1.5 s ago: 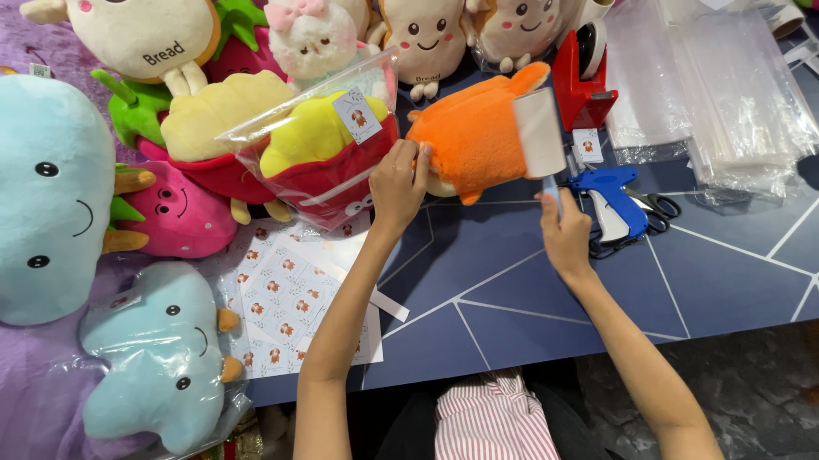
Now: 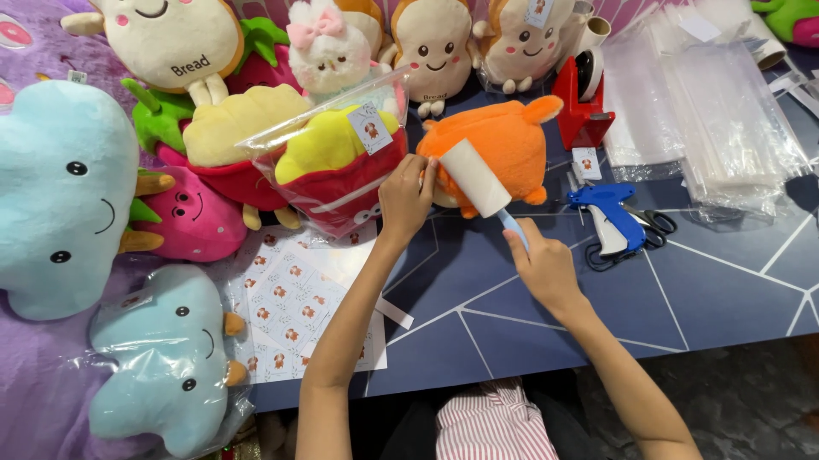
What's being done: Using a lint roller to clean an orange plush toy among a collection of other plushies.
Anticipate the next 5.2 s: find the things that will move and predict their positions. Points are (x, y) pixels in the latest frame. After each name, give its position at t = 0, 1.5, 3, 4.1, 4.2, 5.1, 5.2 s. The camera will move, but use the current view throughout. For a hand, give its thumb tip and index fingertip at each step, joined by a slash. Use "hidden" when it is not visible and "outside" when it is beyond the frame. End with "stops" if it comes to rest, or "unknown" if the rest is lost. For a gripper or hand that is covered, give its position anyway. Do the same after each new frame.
lint roller with light blue handle: (484, 189) (487, 180) (530, 157) (532, 153) (558, 144) (486, 192) (488, 190)
right hand: (507, 233)/(514, 232) (503, 225)/(508, 226) (539, 206)/(542, 210) (541, 201)/(546, 202) (566, 191)/(572, 196) (503, 230)/(515, 234) (506, 229)/(517, 232)

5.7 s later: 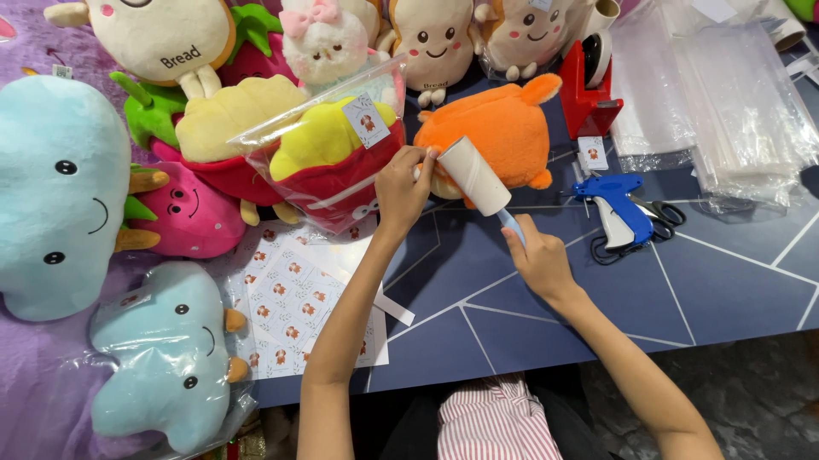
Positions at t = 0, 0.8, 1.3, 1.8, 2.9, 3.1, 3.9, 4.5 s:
lint roller with light blue handle: (484, 188) (534, 166) (519, 174) (494, 190) (518, 178) (560, 156) (526, 176) (529, 176)
right hand: (505, 230)/(512, 232) (538, 212)/(541, 218) (529, 218)/(536, 222) (512, 230)/(522, 230) (531, 221)/(539, 224) (563, 203)/(547, 212) (533, 221)/(536, 218) (533, 218)/(537, 214)

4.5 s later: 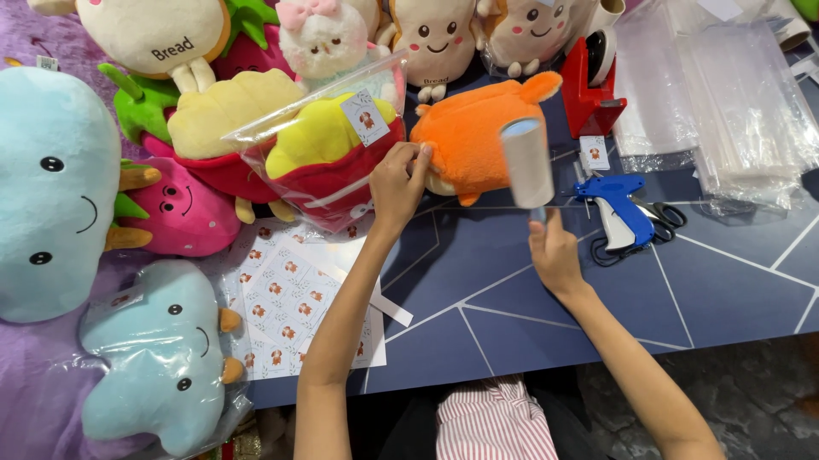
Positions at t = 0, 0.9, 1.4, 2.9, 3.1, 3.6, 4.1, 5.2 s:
lint roller with light blue handle: (530, 176) (517, 174) (491, 190) (561, 156) (491, 192) (544, 164) (559, 158) (520, 176)
right hand: (533, 220)/(537, 215) (525, 218)/(536, 222) (508, 228)/(519, 231) (559, 203)/(544, 213) (507, 233)/(518, 232) (542, 211)/(537, 219) (557, 204)/(540, 215) (528, 217)/(542, 215)

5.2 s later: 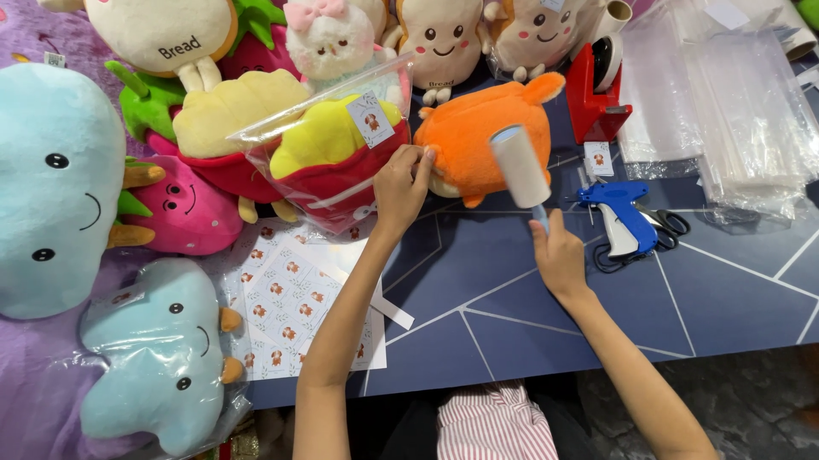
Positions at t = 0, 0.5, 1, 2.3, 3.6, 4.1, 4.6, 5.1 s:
lint roller with light blue handle: (525, 180) (491, 199) (485, 203) (518, 182) (469, 180) (475, 178) (488, 179) (508, 171)
left hand: (432, 148)/(429, 162) (431, 146)/(429, 162) (433, 147)/(430, 162) (433, 148)/(430, 162) (429, 149)/(433, 164) (436, 148)/(440, 159) (441, 148)/(442, 156) (443, 150)/(447, 159)
right hand: (532, 222)/(546, 220) (512, 235)/(527, 225) (506, 236)/(520, 226) (529, 223)/(539, 229) (490, 228)/(490, 222) (492, 227)/(502, 214) (502, 228)/(511, 218) (516, 224)/(530, 214)

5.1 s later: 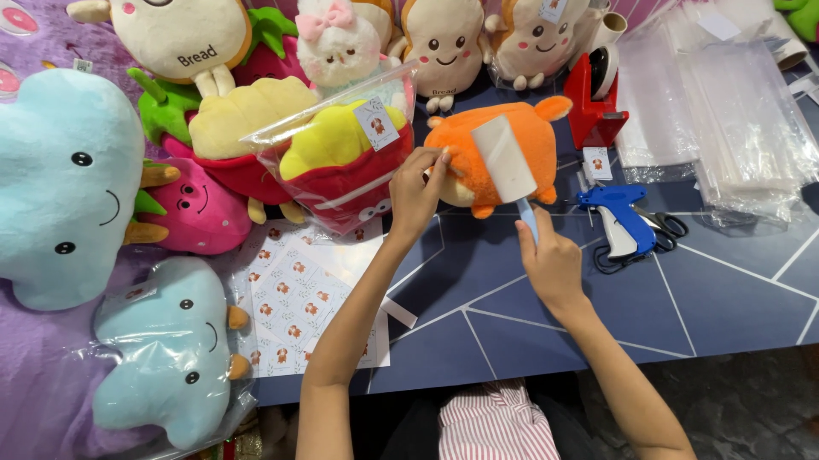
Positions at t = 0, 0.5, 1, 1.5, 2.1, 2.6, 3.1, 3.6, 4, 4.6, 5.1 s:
lint roller with light blue handle: (509, 172) (507, 176) (509, 177) (514, 175) (485, 189) (518, 180) (556, 162) (554, 147) (499, 182) (493, 190) (505, 183)
orange plush toy: (494, 155) (497, 154) (496, 153) (493, 155) (493, 152) (493, 146) (491, 147) (486, 142) (485, 141) (487, 137) (486, 134)
right hand: (518, 224)/(531, 215) (515, 228)/(527, 218) (517, 227)/(532, 215) (522, 224)/(535, 217) (500, 236)/(507, 232) (522, 225)/(529, 220) (549, 209)/(551, 204) (556, 194)/(555, 191) (515, 221)/(527, 218) (511, 229)/(519, 226) (521, 220)/(529, 219)

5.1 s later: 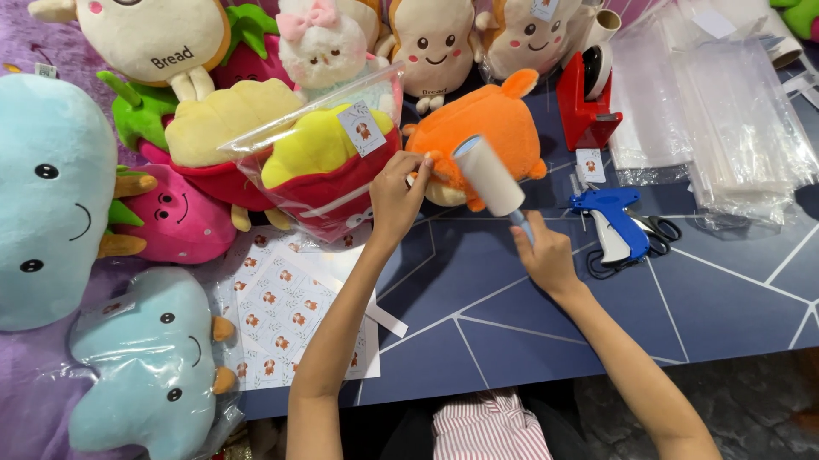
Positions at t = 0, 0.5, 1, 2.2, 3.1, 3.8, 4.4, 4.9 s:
lint roller with light blue handle: (496, 188) (529, 167) (530, 165) (528, 167) (534, 164) (556, 156) (554, 155) (541, 160)
right hand: (512, 226)/(521, 225) (534, 213)/(533, 214) (542, 211)/(543, 207) (534, 214)/(536, 213) (533, 211)/(544, 203) (554, 201)/(545, 210) (553, 201)/(543, 211) (538, 208)/(543, 214)

